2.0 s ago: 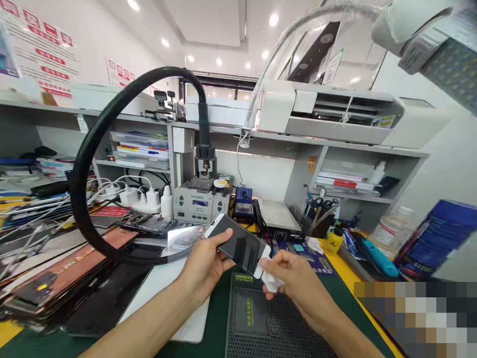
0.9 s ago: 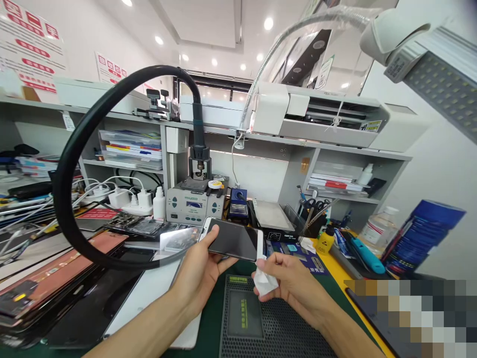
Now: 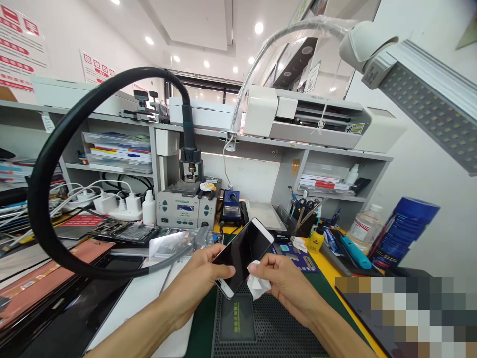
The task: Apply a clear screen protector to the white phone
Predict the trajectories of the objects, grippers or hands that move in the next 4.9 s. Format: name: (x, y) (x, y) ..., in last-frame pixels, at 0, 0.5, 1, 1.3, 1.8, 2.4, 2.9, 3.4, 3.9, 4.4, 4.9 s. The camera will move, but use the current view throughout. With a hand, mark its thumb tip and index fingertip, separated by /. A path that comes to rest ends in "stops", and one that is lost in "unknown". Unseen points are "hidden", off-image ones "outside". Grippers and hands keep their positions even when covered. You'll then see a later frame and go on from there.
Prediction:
white smartphone: (243, 257) (235, 249) (240, 255) (240, 260) (237, 256) (241, 260) (232, 248) (223, 240) (223, 248) stops
small white cleaning cloth: (257, 282) (252, 292) (254, 291) (262, 266) (253, 277) (259, 268) (241, 287) (242, 275) (245, 277) (252, 265) (250, 267)
left hand: (238, 269)/(240, 260) (240, 256)/(240, 242) (244, 261)/(240, 258) (245, 266)/(245, 259) (244, 262)/(243, 248) (246, 269)/(248, 251) (236, 254)/(233, 242) (232, 245)/(225, 228) (239, 251)/(235, 240) (240, 252)/(237, 241) (241, 252)/(238, 243)
right hand: (250, 263)/(261, 273) (239, 281)/(252, 287) (242, 281)/(253, 279) (256, 259)/(261, 263) (245, 274)/(261, 278) (261, 257)/(261, 268) (239, 287)/(250, 290) (238, 276)/(249, 283) (243, 276)/(254, 280) (251, 261)/(261, 272) (249, 256)/(253, 268)

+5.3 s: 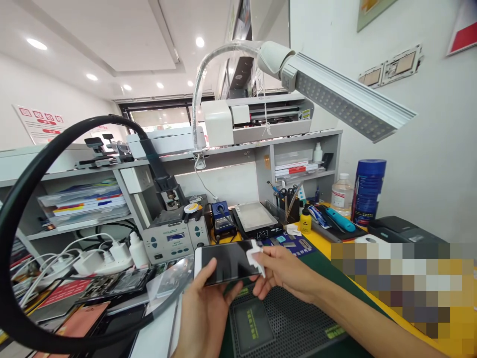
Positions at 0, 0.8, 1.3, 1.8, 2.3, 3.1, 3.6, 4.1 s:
white smartphone: (227, 262) (247, 293) (237, 282) (238, 283) (230, 276) (234, 274) (228, 271) (229, 273)
small white cleaning cloth: (256, 260) (262, 250) (255, 278) (255, 269) (247, 312) (233, 318) (247, 307) (254, 307)
left hand: (217, 256)/(224, 252) (248, 271)/(257, 276) (231, 260)/(246, 262) (231, 261)/(242, 258) (222, 258)/(238, 256) (224, 262)/(236, 252) (215, 258)/(240, 255) (217, 259)/(239, 256)
right hand: (249, 252)/(251, 267) (256, 240)/(264, 264) (247, 273)/(270, 293) (247, 261)/(266, 281) (248, 323)/(254, 311) (225, 331)/(230, 274) (241, 319)/(245, 297) (247, 320)/(238, 297)

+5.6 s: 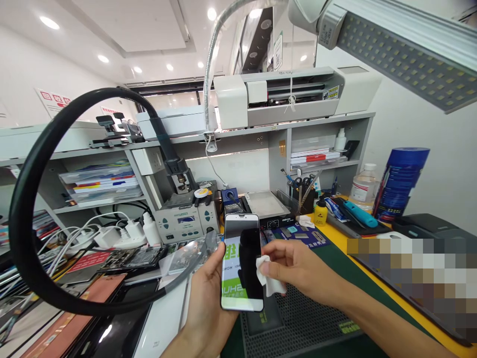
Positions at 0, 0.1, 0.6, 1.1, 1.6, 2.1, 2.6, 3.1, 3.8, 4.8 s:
white smartphone: (242, 262) (243, 262) (245, 266) (246, 263) (240, 258) (242, 261) (246, 260) (249, 260) (259, 265) (265, 273)
small white cleaning cloth: (269, 275) (269, 275) (273, 267) (271, 255) (265, 283) (253, 301) (244, 309) (248, 298) (261, 269) (278, 246)
left hand: (229, 245)/(243, 240) (228, 244)/(243, 240) (231, 244)/(244, 240) (234, 244)/(260, 246) (228, 240)/(248, 241) (232, 242)/(256, 242) (226, 245)/(246, 235) (224, 250)/(248, 237) (242, 253)/(256, 246) (257, 254)/(271, 260)
right hand: (258, 274)/(255, 264) (258, 273)/(256, 261) (262, 256)/(259, 244) (263, 248)/(259, 251) (257, 286)/(257, 274) (244, 312)/(243, 274) (235, 327)/(236, 266) (237, 298)/(237, 265) (250, 261)/(250, 250) (269, 229)/(264, 257)

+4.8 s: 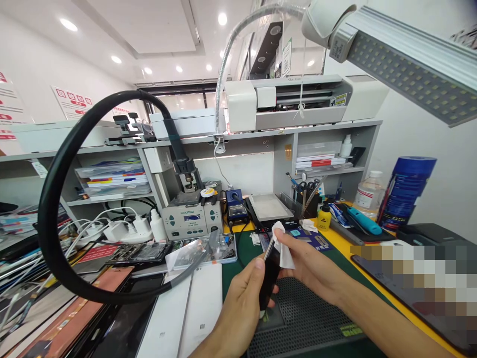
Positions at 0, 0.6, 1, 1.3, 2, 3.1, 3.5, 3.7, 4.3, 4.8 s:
white smartphone: (270, 272) (261, 274) (257, 274) (254, 271) (253, 272) (253, 273) stops
small white cleaning cloth: (282, 247) (286, 247) (288, 244) (290, 243) (291, 240) (293, 250) (291, 245) (293, 244) (287, 237) (286, 241)
left hand: (262, 253)/(275, 260) (252, 243)/(275, 261) (249, 243)/(274, 257) (246, 243)/(271, 259) (246, 242)/(265, 254) (244, 245)/(268, 258) stops
right hand: (275, 229)/(269, 256) (277, 228)/(271, 246) (278, 226)/(275, 244) (279, 227)/(282, 241) (285, 228)/(282, 240) (288, 232)/(280, 233) (294, 249)/(280, 230) (294, 244)/(281, 231) (292, 237)/(278, 223) (294, 241)/(278, 230)

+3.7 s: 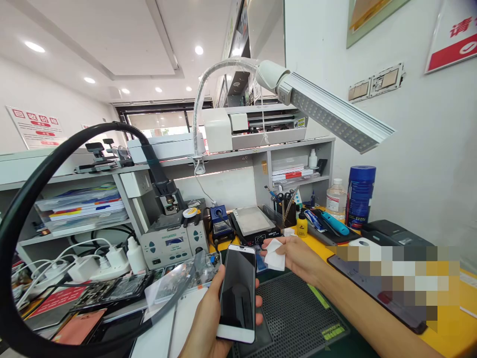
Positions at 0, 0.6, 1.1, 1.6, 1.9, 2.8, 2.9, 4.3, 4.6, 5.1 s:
white smartphone: (238, 293) (238, 292) (239, 294) (239, 293) (239, 294) (240, 294) (240, 293) (249, 300) (253, 305) (261, 311)
small white cleaning cloth: (274, 255) (269, 248) (268, 252) (271, 250) (270, 250) (269, 254) (267, 253) (259, 252) (259, 256) (255, 267)
left hand: (229, 263)/(253, 272) (229, 263)/(253, 273) (230, 264)/(253, 274) (230, 264)/(253, 274) (230, 263)/(253, 272) (231, 264)/(254, 273) (233, 264)/(255, 274) (239, 266)/(263, 280) (244, 267)/(269, 291) (259, 275)/(270, 297)
right hand: (275, 255)/(263, 243) (272, 248)/(260, 235) (275, 252)/(261, 243) (274, 246)/(264, 236) (277, 248)/(264, 242) (271, 248)/(263, 247) (269, 246)/(262, 245) (260, 252)/(256, 256) (259, 255)/(257, 259) (254, 262)/(255, 269)

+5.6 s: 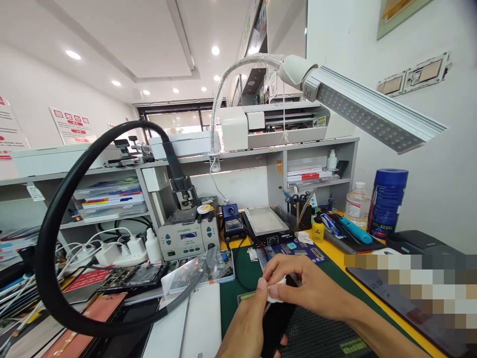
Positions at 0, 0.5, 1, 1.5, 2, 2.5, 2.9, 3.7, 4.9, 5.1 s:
white smartphone: (277, 320) (279, 318) (274, 310) (264, 299) (258, 297) (256, 294) (254, 290) (247, 281) (245, 278) (247, 282)
small white cleaning cloth: (274, 292) (278, 266) (277, 258) (279, 253) (277, 250) (273, 249) (273, 255) (262, 302) (252, 315) (252, 321)
left hand: (267, 276)/(285, 309) (272, 274)/(290, 310) (266, 270)/(289, 298) (255, 267)/(279, 286) (249, 261)/(277, 276) (247, 261)/(271, 273) (241, 258)/(268, 270) (232, 255)/(252, 260) (233, 258)/(254, 269) (235, 259)/(250, 265)
right hand: (268, 290)/(268, 296) (281, 262)/(281, 269) (282, 258)/(280, 270) (283, 252)/(278, 265) (280, 248)/(279, 266) (277, 249)/(284, 268) (271, 258)/(283, 277) (257, 310)/(278, 331) (247, 327)/(278, 333) (247, 331)/(276, 339)

